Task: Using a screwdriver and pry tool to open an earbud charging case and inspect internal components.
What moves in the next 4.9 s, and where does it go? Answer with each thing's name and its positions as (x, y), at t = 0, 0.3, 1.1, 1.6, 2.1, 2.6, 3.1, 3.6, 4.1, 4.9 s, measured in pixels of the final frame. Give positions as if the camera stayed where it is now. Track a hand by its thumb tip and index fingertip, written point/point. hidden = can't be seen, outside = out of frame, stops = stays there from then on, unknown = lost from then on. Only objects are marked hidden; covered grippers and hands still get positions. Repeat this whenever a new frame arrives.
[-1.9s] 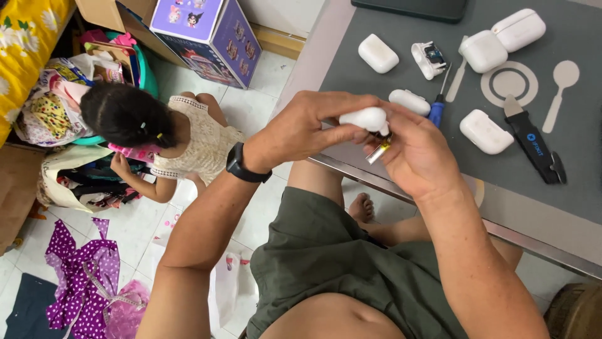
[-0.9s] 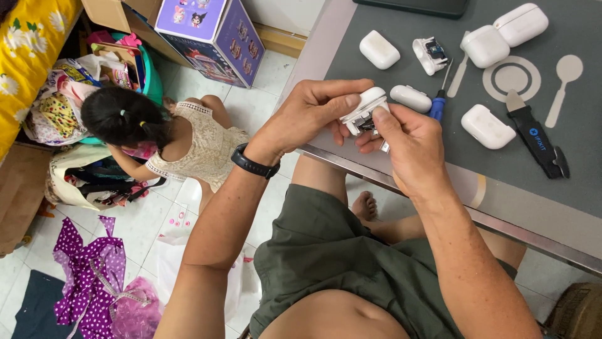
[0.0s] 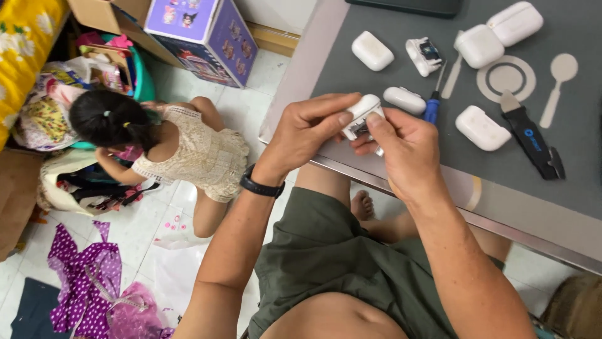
earbud case assembly with white lid and copper coil: (363, 119) (361, 117) (358, 120) (366, 122) (367, 121) (366, 115) (363, 120) (367, 122) (364, 118) (346, 108)
left hand: (351, 116)/(358, 93) (344, 110)/(350, 92) (343, 121)/(348, 95) (352, 129)/(355, 101) (353, 122)/(358, 100) (358, 122)/(360, 91) (352, 123)/(352, 95) (355, 127)/(359, 103) (355, 127)/(355, 99) (335, 107)/(336, 83)
right hand: (374, 116)/(364, 113) (374, 115)/(362, 114) (376, 119)/(370, 104) (379, 120)/(375, 110) (379, 117)/(377, 113) (383, 113)/(379, 105) (380, 122)/(377, 111) (379, 122)/(380, 113) (376, 121)/(378, 112) (368, 126)/(370, 105)

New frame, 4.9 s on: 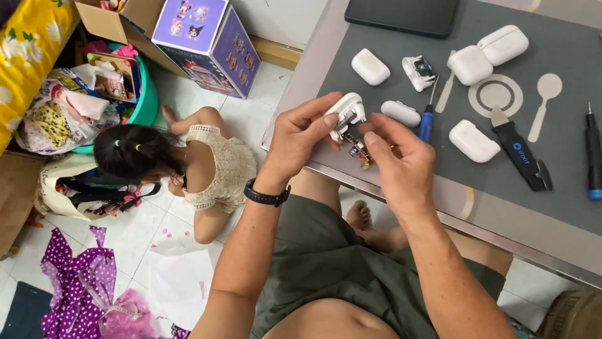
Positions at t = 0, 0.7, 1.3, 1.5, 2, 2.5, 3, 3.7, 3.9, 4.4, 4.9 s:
earbud case assembly with white lid and copper coil: (347, 119) (353, 120) (351, 124) (352, 128) (362, 131) (363, 130) (350, 118) (336, 120) (339, 119) (334, 125) (334, 125)
left hand: (336, 118)/(337, 95) (346, 127)/(346, 97) (350, 130)/(345, 103) (335, 120)/(338, 105) (344, 126)/(351, 112) (351, 136)/(355, 107) (345, 142)/(337, 92) (330, 118)/(345, 104) (339, 123)/(347, 103) (399, 83)/(445, 64) (381, 68)/(398, 43)
right hand: (368, 137)/(370, 117) (367, 151)/(375, 123) (354, 126)/(359, 111) (355, 129)/(358, 117) (367, 132)/(371, 119) (359, 141)/(372, 122) (351, 140)/(361, 121) (370, 108)/(365, 89) (394, 108)/(387, 93) (440, 123)/(442, 104) (421, 110)/(421, 95)

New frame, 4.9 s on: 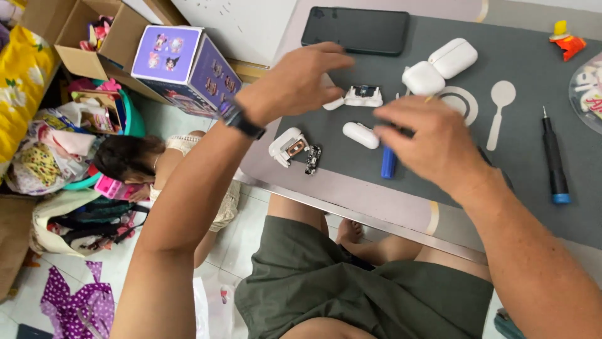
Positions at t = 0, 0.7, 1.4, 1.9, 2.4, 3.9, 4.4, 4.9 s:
hollow white earbud case shell: (330, 94) (318, 92) (399, 93) stops
white case insert with blue circuit board: (363, 95) (363, 95) (413, 79) (402, 88) (416, 73) (429, 57) (464, 43) (434, 55)
left hand: (336, 89)/(351, 64) (310, 112)/(336, 62) (402, 87)/(410, 83) (391, 108)/(405, 93) (411, 82)/(416, 90) (429, 75)/(423, 53) (381, 111)/(377, 116) (411, 58)/(415, 54)
right hand: (378, 127)/(376, 113) (391, 83)/(386, 64) (433, 67)/(397, 61) (423, 70)/(394, 77) (436, 63)/(413, 61) (442, 56)/(428, 72) (484, 33)/(447, 28) (452, 45)/(429, 39)

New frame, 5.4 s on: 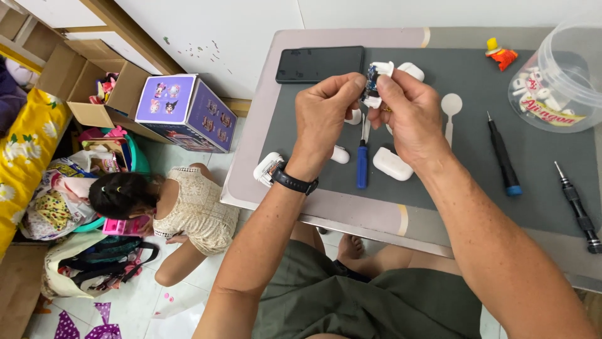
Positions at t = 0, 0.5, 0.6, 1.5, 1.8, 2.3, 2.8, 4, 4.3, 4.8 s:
hollow white earbud case shell: (354, 117) (354, 117) (354, 117) (354, 117) (354, 117) (354, 117) (333, 85) (334, 75) (325, 116) (325, 116)
white case insert with blue circuit board: (376, 84) (383, 78) (382, 77) (376, 81) (371, 87) (384, 74) (372, 84) (366, 89) (359, 96) (354, 107)
left hand: (361, 81)/(363, 77) (363, 77)/(371, 78) (355, 79)/(371, 80) (356, 84)/(368, 88) (356, 83)/(361, 87) (332, 99)/(342, 75) (327, 91)/(333, 71) (325, 82)/(325, 59) (320, 107)/(320, 94) (343, 125)/(355, 93)
right hand: (381, 80)/(373, 74) (386, 74)/(375, 79) (387, 71)/(379, 83) (380, 77)/(369, 80) (374, 82)/(365, 85) (396, 69)/(380, 74) (384, 78)/(371, 85) (375, 81)/(366, 90) (368, 89)/(362, 81) (366, 88)/(358, 105)

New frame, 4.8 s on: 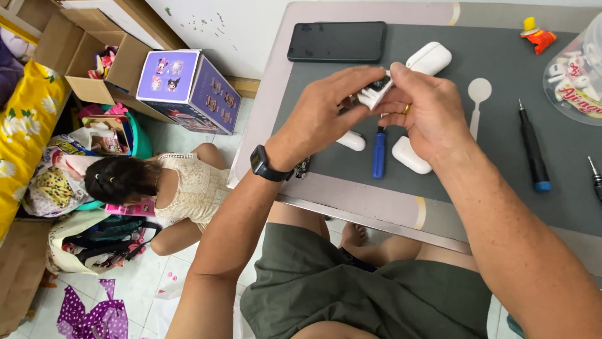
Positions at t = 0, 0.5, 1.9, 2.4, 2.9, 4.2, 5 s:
white case insert with blue circuit board: (376, 89) (346, 72) (320, 59) (327, 89) (342, 94) (350, 69) (338, 66)
white oval earbud case lid: (352, 140) (352, 140) (371, 94) (363, 94) (372, 90) (400, 71) (369, 75)
left hand: (363, 108)/(380, 74) (341, 77)/(350, 75) (313, 62)/(326, 55) (319, 73)/(347, 68) (331, 74)/(357, 59) (357, 79)/(340, 27) (348, 77)/(342, 59)
right hand: (393, 68)/(381, 87) (373, 98)/(377, 98) (381, 96)/(371, 82) (365, 107)/(366, 82) (374, 107)/(374, 71) (411, 74)/(411, 31) (402, 68)/(405, 58)

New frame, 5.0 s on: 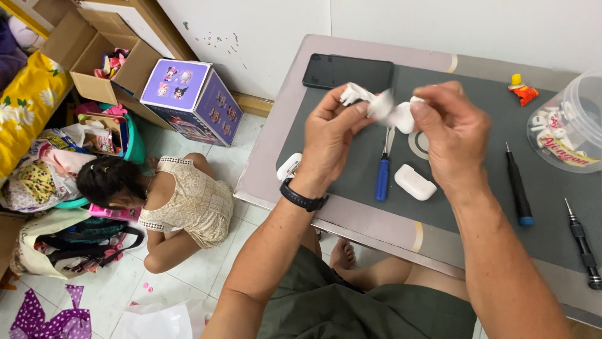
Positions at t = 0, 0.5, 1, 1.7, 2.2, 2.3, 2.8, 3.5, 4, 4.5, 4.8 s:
white case insert with blue circuit board: (356, 95) hidden hidden (378, 169) (387, 180) (387, 180) (389, 185) (382, 189) (381, 183) (396, 186) (394, 193)
white oval earbud case lid: (381, 106) (393, 232) (393, 232) (434, 179) (419, 180) (422, 182) (414, 186) (395, 178) (385, 171) (398, 173) (389, 176)
left hand: (364, 106)/(360, 90) (367, 107)/(344, 123) (362, 112)/(335, 127) (383, 177)/(376, 156) (390, 191)/(379, 157) (389, 192)/(379, 155) (388, 195)/(383, 159) (391, 187)/(383, 157) (385, 181)/(366, 161) (393, 181)/(384, 156) (387, 189)/(391, 168)
right hand: (413, 104)/(416, 96) (492, 220)/(485, 234) (400, 277)/(405, 274) (421, 194)/(428, 174) (422, 184)/(416, 171) (425, 184)/(419, 172) (415, 188)/(412, 170) (406, 177)/(408, 164) (391, 189)/(400, 173) (404, 186)/(405, 170) (409, 190)/(408, 173)

